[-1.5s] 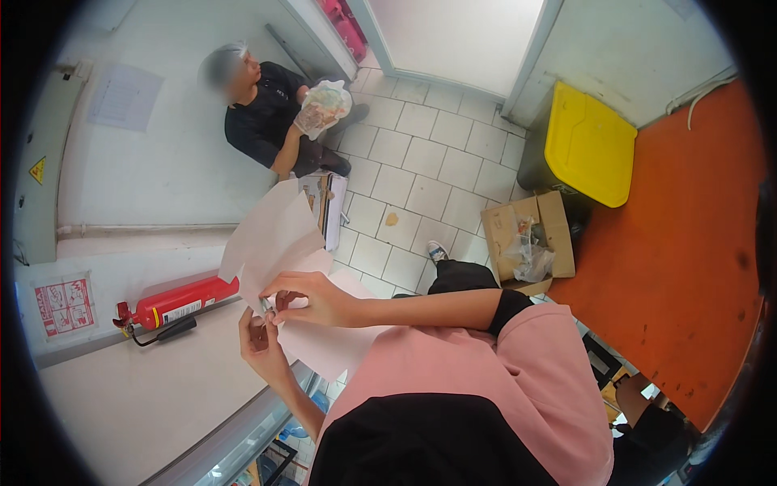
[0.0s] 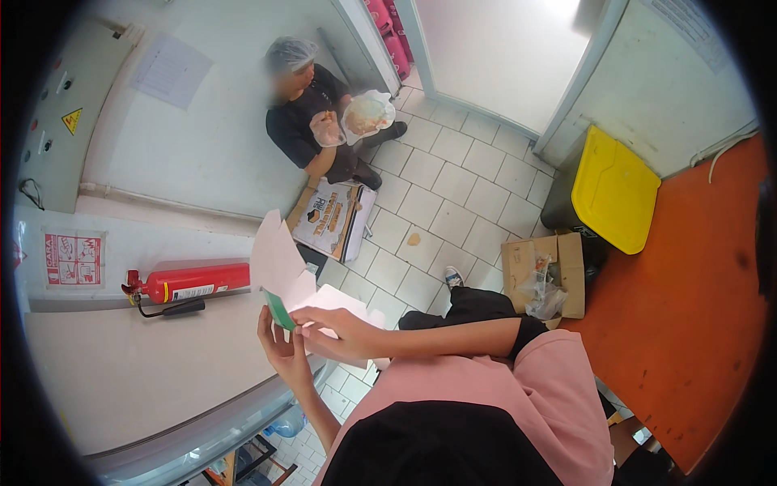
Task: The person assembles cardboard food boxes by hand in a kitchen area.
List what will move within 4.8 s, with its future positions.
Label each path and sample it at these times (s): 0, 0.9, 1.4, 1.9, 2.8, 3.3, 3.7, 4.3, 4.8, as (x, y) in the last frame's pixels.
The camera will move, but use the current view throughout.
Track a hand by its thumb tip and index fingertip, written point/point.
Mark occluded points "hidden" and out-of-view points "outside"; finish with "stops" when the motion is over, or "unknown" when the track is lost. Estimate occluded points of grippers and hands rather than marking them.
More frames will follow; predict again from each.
green, yellow and white food box blank: (297, 292) (321, 298) (332, 290) (398, 300) (410, 323) (410, 324) (413, 327) (428, 291) (434, 211)
open brown cardboard carton with plastic waste: (543, 279) (543, 279) (543, 279) (543, 279) (543, 279) (549, 271) (554, 255) stops
left hand: (302, 326)/(266, 308) (300, 318)/(280, 283) (318, 302)/(299, 264) (378, 304)/(378, 301) (396, 335)/(389, 336) (397, 335)/(389, 336) (399, 334)/(391, 335) (413, 288)/(405, 281) (416, 224)/(400, 193)
right hand: (310, 330)/(293, 319) (324, 259)/(314, 274) (338, 255)/(333, 257) (480, 275)/(476, 277) (536, 274)/(551, 273) (523, 285)/(533, 281) (514, 291)/(522, 284) (454, 338)/(464, 333) (493, 179)/(460, 193)

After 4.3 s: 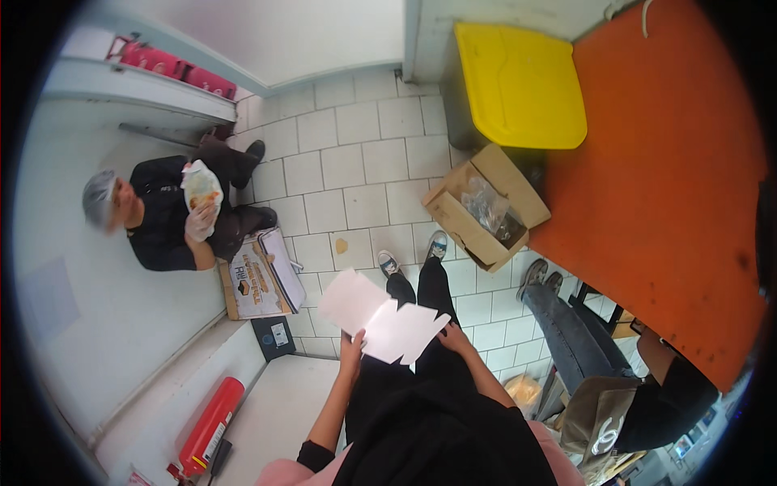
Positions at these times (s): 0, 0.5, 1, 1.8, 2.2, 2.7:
green, yellow and white food box blank: (380, 320) (315, 298) (241, 279) (260, 66) (225, 108) (253, 134)
left hand: (363, 331)/(353, 323) (310, 319)/(271, 300) (278, 309)/(228, 293) (361, 265)/(354, 266) (328, 178)/(356, 185) (351, 91)/(344, 92)
right hand: (437, 332)/(443, 318) (341, 267)/(319, 294) (242, 294)/(233, 268) (272, 54)/(284, 53) (230, 83)/(236, 79) (256, 120)/(257, 122)

